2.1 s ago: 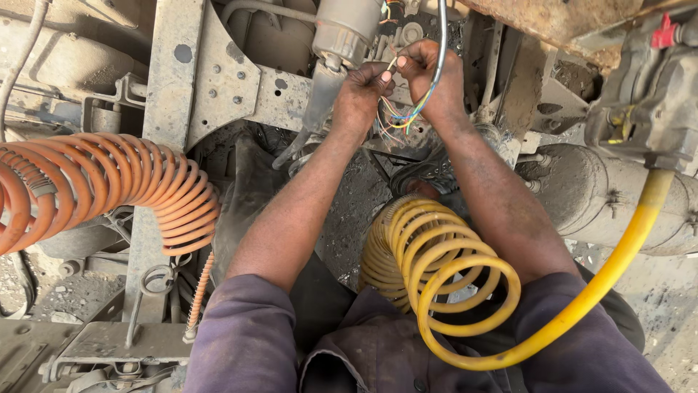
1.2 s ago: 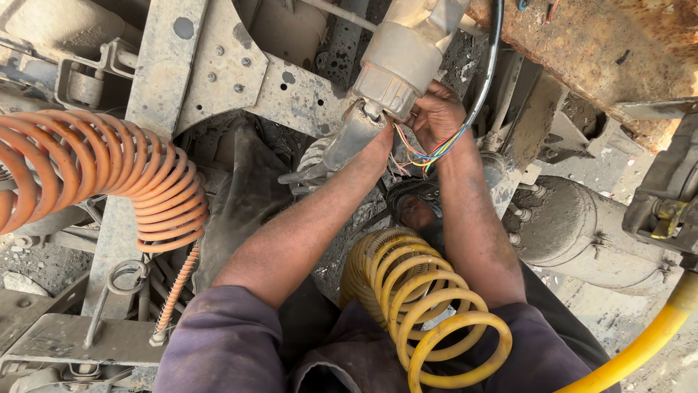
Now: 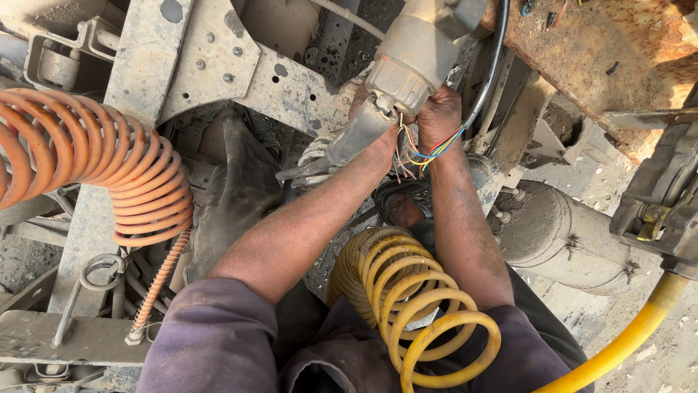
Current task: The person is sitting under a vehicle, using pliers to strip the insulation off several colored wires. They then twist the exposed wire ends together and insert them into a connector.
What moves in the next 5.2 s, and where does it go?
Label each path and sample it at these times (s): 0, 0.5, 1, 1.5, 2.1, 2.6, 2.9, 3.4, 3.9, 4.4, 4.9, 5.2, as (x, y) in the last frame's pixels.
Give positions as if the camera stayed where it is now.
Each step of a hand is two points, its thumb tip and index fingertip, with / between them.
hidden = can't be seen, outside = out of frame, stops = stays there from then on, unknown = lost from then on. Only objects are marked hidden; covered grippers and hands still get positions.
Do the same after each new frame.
short bundle of colored wires: (401, 126) (398, 132) (400, 138) (401, 135) (399, 137) (396, 139) (397, 139) (398, 137) (400, 133) (398, 134) (404, 126) (407, 120)
left hand: (376, 88)/(389, 87) (384, 81)/(392, 74) (400, 90)/(400, 79) (404, 91)/(406, 84) (402, 90)/(404, 76) (410, 89)/(409, 85) (406, 86)/(409, 81) (410, 87)/(411, 81) (411, 89)/(413, 86) (404, 82)/(411, 87) (406, 95)/(401, 97) (403, 107)/(409, 94)
right hand: (404, 88)/(406, 88) (406, 91)/(408, 85) (409, 93)/(412, 88) (424, 64)/(409, 78) (400, 97)/(405, 83) (417, 95)/(417, 92) (420, 104)/(417, 92) (417, 103)/(420, 92) (413, 95)/(410, 99) (419, 92)/(414, 98) (412, 96)/(407, 90) (413, 97)/(409, 91)

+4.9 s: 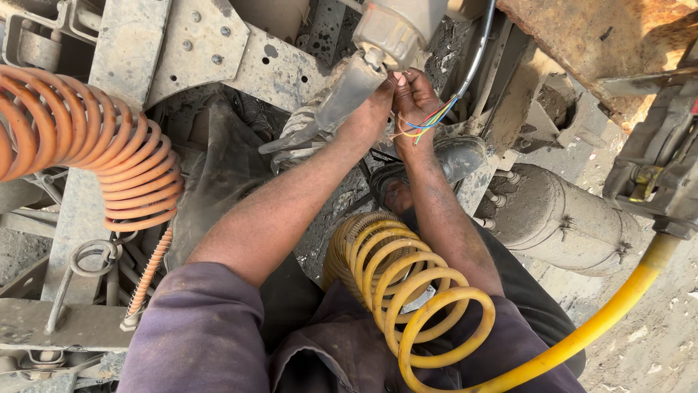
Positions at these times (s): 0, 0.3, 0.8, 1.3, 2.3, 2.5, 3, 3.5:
left hand: (394, 79)/(389, 82) (390, 91)/(397, 77) (395, 79)/(397, 80) (392, 93)/(389, 78) (399, 89)/(398, 80) (407, 79)/(403, 84) (394, 95)/(411, 73) (399, 100)/(398, 82)
right hand: (399, 79)/(394, 73) (400, 80)/(396, 74) (408, 81)/(405, 75) (402, 86)/(400, 84) (403, 100)/(406, 89) (402, 101)/(403, 90) (411, 94)/(409, 87) (408, 95)/(407, 85)

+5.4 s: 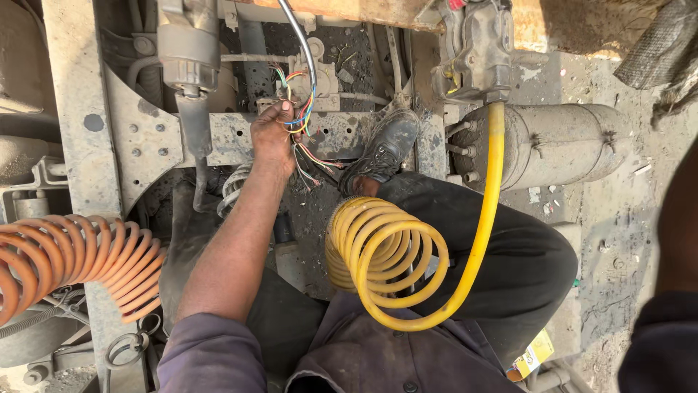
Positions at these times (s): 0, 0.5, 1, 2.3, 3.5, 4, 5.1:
short bundle of colored wires: (291, 126) (287, 127) (285, 124) (302, 139) (301, 139) (304, 140) (319, 140)
red-handled pliers: hidden hidden hidden (345, 135) (346, 137) (350, 153) (302, 130)
left hand: (287, 101)/(294, 103) (285, 101)/(292, 103) (285, 100)/(293, 102) (297, 113)/(303, 107) (297, 109)/(304, 103) (300, 111)/(309, 109) (313, 119)/(313, 116)

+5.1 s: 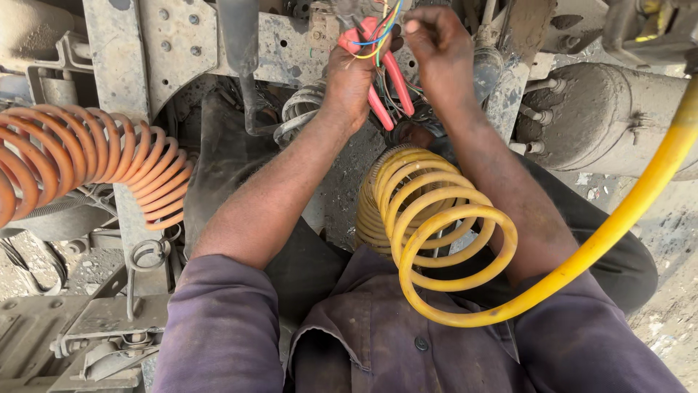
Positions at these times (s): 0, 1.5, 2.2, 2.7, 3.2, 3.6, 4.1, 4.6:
short bundle of colored wires: (384, 68) (404, 56) (402, 59) (405, 56) (404, 58) (402, 56) (403, 57) (405, 61)
red-handled pliers: (365, 49) (372, 87) (400, 96) (349, 74) (351, 60) (351, 67) (354, 84) (350, 74)
left hand: (382, 36)/(382, 32) (361, 127)/(372, 109) (387, 122)/(406, 90) (334, 132)/(331, 93) (335, 105)/(334, 60) (329, 104)/(336, 81) (339, 138)/(333, 114) (339, 117)/(327, 78)

